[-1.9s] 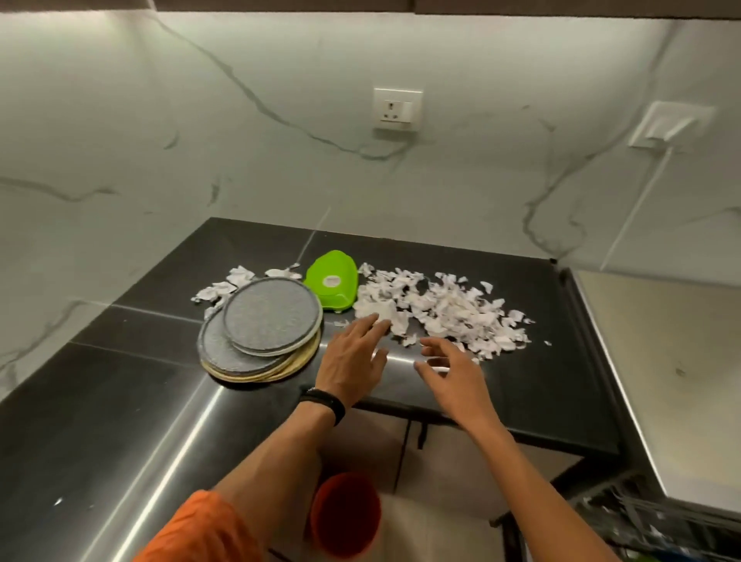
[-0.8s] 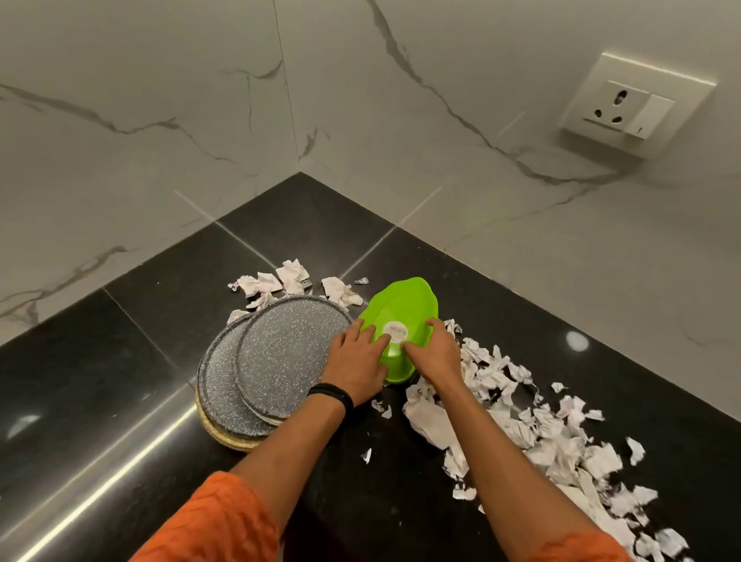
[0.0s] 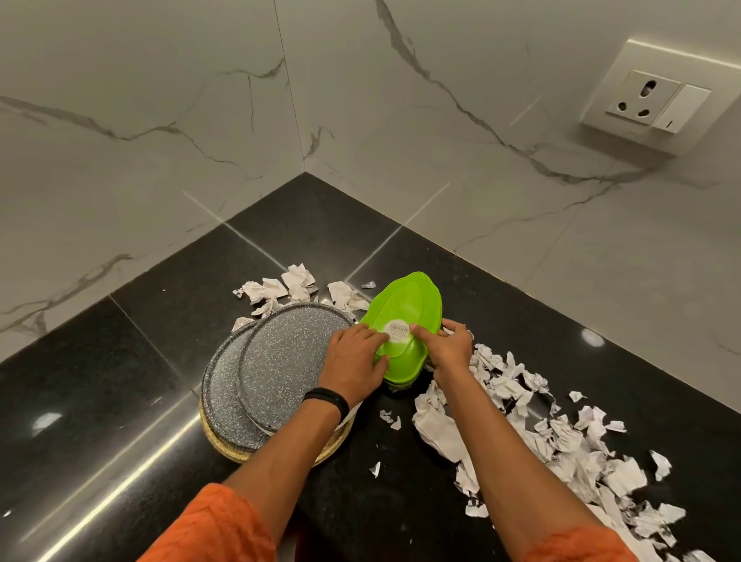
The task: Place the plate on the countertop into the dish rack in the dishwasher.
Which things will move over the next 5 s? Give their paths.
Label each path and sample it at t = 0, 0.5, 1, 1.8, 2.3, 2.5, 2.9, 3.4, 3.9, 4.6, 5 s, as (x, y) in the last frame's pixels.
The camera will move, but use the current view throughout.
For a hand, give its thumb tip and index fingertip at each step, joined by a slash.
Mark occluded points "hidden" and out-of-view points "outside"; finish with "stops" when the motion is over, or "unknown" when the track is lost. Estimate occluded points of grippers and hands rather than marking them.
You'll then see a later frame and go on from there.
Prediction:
green leaf-shaped plate: (402, 324) (406, 324) (422, 320) outside outside hidden hidden outside outside outside outside
left hand: (388, 354)/(388, 332) (393, 359)/(395, 334) (396, 358)/(398, 330) (484, 524)/(541, 510) outside outside unknown
right hand: (408, 328)/(436, 323) (410, 329)/(437, 326) (421, 325)/(444, 316) outside/(534, 551) outside outside unknown

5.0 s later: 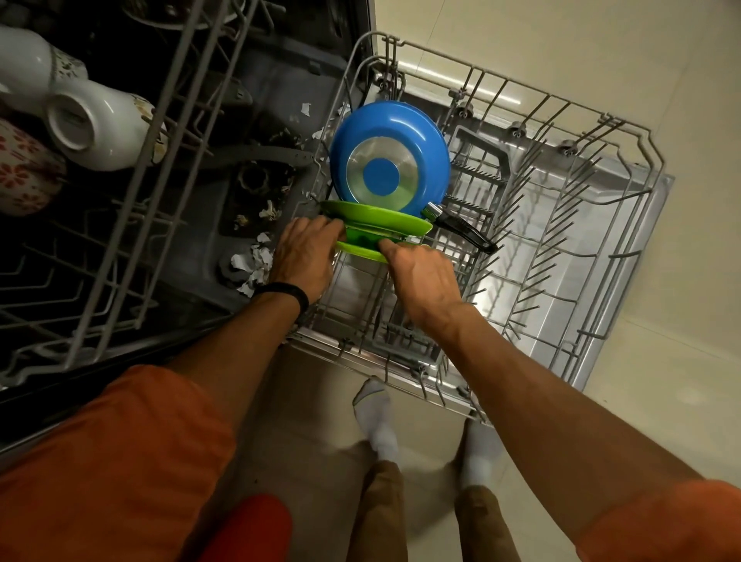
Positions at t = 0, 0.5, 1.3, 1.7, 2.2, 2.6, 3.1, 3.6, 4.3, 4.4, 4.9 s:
green leaf-shaped plate: (368, 242) (358, 255) (369, 241) (373, 240) (366, 234) (374, 240) stops
left hand: (321, 254)/(338, 240) (306, 261)/(329, 248) (334, 237)/(339, 232) (338, 241)/(337, 226) (343, 265)/(341, 233) (365, 283)/(369, 235) outside/(390, 385) unknown
right hand: (398, 260)/(384, 248) (376, 281)/(367, 258) (407, 259)/(402, 248) (394, 261)/(406, 252) (412, 236)/(415, 236) (412, 273)/(435, 229) unknown

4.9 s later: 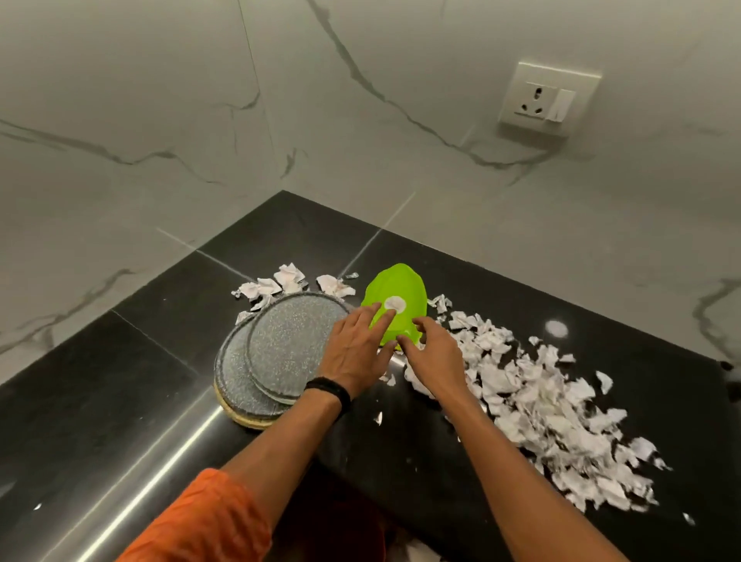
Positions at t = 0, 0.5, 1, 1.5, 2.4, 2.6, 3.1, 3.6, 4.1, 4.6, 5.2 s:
green leaf-shaped plate: (395, 304) (396, 301) (396, 282) (403, 252) outside outside outside outside outside outside outside
left hand: (394, 343)/(390, 314) (394, 329)/(388, 317) (385, 309)/(377, 292) (391, 283)/(395, 225) outside outside outside outside outside outside outside
right hand: (399, 337)/(413, 321) (401, 317)/(421, 302) (393, 286)/(408, 275) (416, 292)/(421, 268) outside outside outside outside outside outside outside

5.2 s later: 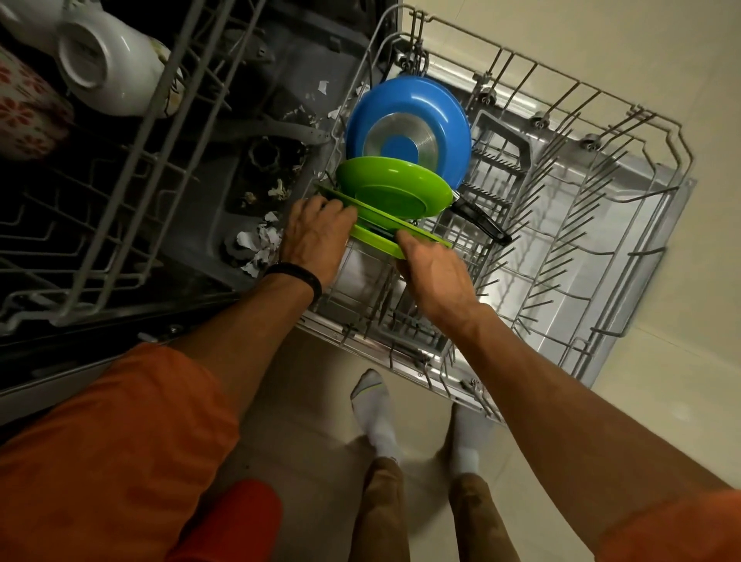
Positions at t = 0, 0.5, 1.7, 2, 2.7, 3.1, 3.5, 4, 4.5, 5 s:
left hand: (338, 224)/(343, 225) (358, 244)/(361, 217) (388, 314)/(397, 212) unknown
right hand: (406, 258)/(397, 243) (416, 252)/(415, 237) (486, 362)/(480, 243) unknown

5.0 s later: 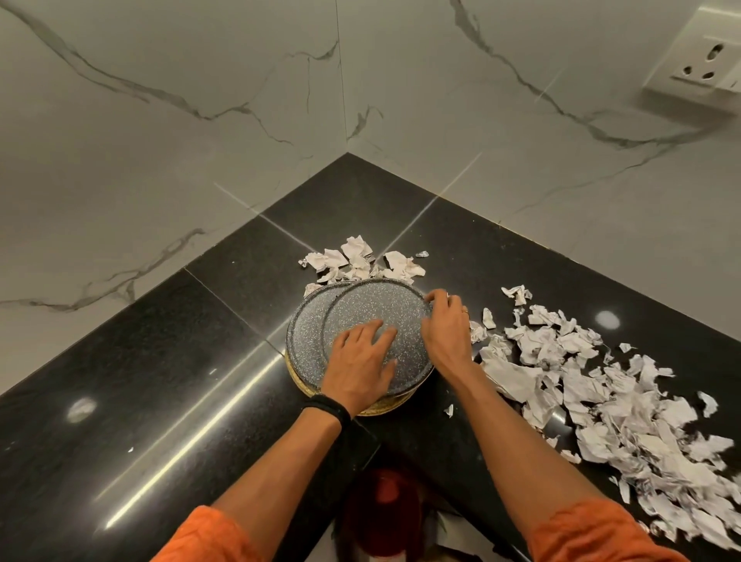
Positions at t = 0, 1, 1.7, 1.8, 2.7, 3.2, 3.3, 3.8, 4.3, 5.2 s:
gray speckled plate: (376, 336) (614, 426) outside outside outside outside outside outside outside outside
left hand: (397, 357)/(394, 324) (590, 451)/(638, 458) outside outside outside outside outside outside outside outside
right hand: (431, 313)/(432, 299) (736, 468)/(697, 453) outside outside outside outside outside outside outside outside

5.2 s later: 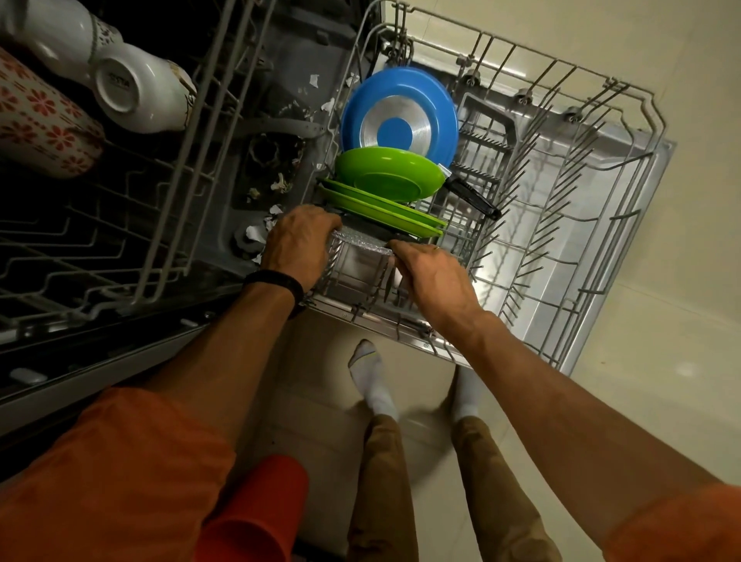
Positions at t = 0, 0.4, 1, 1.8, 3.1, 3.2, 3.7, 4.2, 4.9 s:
left hand: (316, 233)/(335, 222) (361, 253)/(363, 240) (384, 269)/(381, 238) unknown
right hand: (398, 258)/(391, 236) (416, 259)/(406, 238) (432, 281)/(428, 240) unknown

